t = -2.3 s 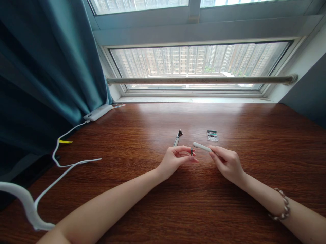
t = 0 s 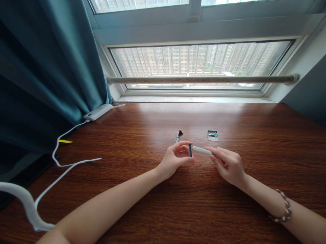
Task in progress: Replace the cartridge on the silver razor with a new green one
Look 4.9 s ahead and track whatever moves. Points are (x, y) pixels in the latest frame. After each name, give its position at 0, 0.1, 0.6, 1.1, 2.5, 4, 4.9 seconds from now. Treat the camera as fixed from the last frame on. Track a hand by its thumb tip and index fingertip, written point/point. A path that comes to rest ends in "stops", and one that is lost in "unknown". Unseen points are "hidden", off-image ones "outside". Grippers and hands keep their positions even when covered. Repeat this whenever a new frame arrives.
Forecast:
left hand: (195, 161)/(193, 145) (194, 160)/(192, 144) (195, 161)/(191, 146) (195, 163)/(192, 148) (195, 161)/(189, 149) (194, 160)/(192, 148) (193, 157)/(192, 154)

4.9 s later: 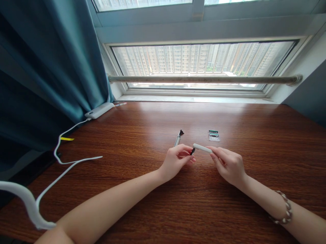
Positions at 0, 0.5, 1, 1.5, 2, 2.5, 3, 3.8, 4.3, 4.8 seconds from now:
left hand: (194, 157)/(194, 153) (194, 156)/(194, 149) (194, 157)/(191, 144) (193, 158)/(192, 143) (195, 161)/(195, 146) (195, 161)/(194, 145) (196, 160)/(193, 145) (197, 161)/(197, 152) (194, 155)/(197, 152) (194, 156)/(195, 149)

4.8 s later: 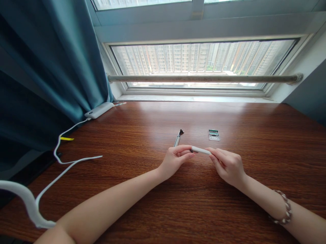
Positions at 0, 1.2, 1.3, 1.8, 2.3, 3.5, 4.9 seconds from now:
white toothbrush: (205, 151) (203, 154) (204, 154) (203, 155) (207, 148) (205, 149) (209, 145)
left hand: (194, 156)/(195, 148) (193, 156)/(188, 139) (194, 158)/(189, 141) (194, 159)/(193, 142) (191, 149)/(196, 142) (193, 153)/(192, 139) (197, 162)/(194, 143)
right hand: (212, 157)/(206, 151) (210, 160)/(204, 154) (210, 159)/(204, 153) (210, 160)/(204, 155) (214, 156)/(208, 150) (212, 155)/(206, 149) (204, 155)/(202, 156)

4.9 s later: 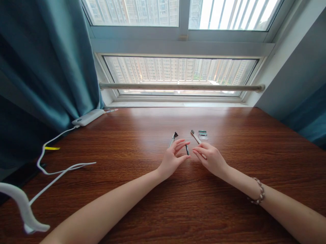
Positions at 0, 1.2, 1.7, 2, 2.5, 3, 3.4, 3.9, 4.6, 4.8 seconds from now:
silver razor handle: (172, 142) (172, 142) (172, 142) (172, 142) (172, 142) (172, 142) (172, 139) (177, 141) (178, 144) (178, 147)
green razor cartridge: (187, 150) (193, 158) (192, 157) (192, 155) (191, 157) (196, 130) (192, 137) (185, 145) (185, 149) (190, 138)
left hand: (190, 157)/(186, 141) (191, 156)/(192, 152) (190, 154)/(189, 151) (191, 155)/(190, 149) (190, 156)/(190, 150) (173, 139)/(170, 137) (172, 142)/(169, 144) (181, 143)/(179, 151) (184, 145)/(185, 151) (179, 139)/(186, 144)
right hand: (196, 151)/(193, 152) (199, 158)/(190, 151) (195, 164)/(190, 150) (195, 162)/(192, 149) (194, 163)/(192, 151) (197, 131)/(196, 130) (193, 138)/(192, 136) (186, 152)/(185, 141) (186, 156)/(185, 144) (192, 145)/(189, 137)

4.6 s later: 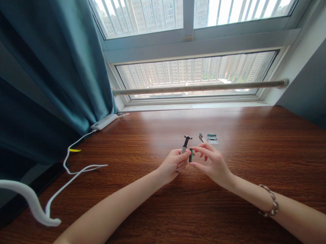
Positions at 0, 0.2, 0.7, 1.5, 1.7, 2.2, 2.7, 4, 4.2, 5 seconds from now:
silver razor handle: (184, 150) (184, 153) (189, 162) (193, 170) (193, 170) (193, 172) stops
green razor cartridge: (191, 155) (196, 144) (200, 141) (199, 149) (199, 149) (199, 150) stops
left hand: (190, 152)/(191, 158) (184, 145)/(193, 150) (190, 153)/(197, 163) (194, 159)/(199, 175) (195, 159)/(200, 174) (196, 160)/(199, 177) (197, 162)/(199, 179) stops
right hand: (192, 163)/(191, 150) (198, 151)/(196, 142) (206, 145)/(195, 140) (206, 154)/(191, 149) (205, 153)/(191, 149) (207, 155)/(193, 149) (206, 157)/(195, 147) stops

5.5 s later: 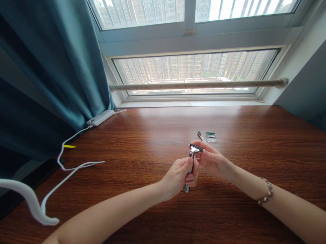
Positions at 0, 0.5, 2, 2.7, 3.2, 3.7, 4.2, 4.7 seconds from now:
silver razor handle: (191, 169) (188, 164) (174, 155) (175, 155) (176, 156) (190, 156) (248, 140) (261, 134)
green razor cartridge: (196, 147) (196, 145) (175, 136) (176, 136) (179, 137) (194, 137) (250, 126) (258, 125)
white toothbrush: (203, 139) (203, 139) (203, 139) (203, 139) (211, 148) (269, 143) (277, 140) (277, 138)
clear cartridge case: (210, 137) (210, 137) (272, 133) (277, 137) stops
left hand: (192, 158)/(194, 173) (196, 158)/(195, 165) (183, 146)/(180, 146) (183, 145)/(180, 147) (184, 147)/(180, 150) (196, 148)/(198, 152) (255, 134)/(252, 141) (269, 136)/(267, 137)
right hand: (203, 152)/(193, 145) (200, 151)/(193, 144) (278, 139)/(276, 123) (272, 128)/(268, 122) (214, 152)/(215, 153) (273, 149)/(273, 150) (281, 147)/(281, 148) (273, 147)/(268, 147)

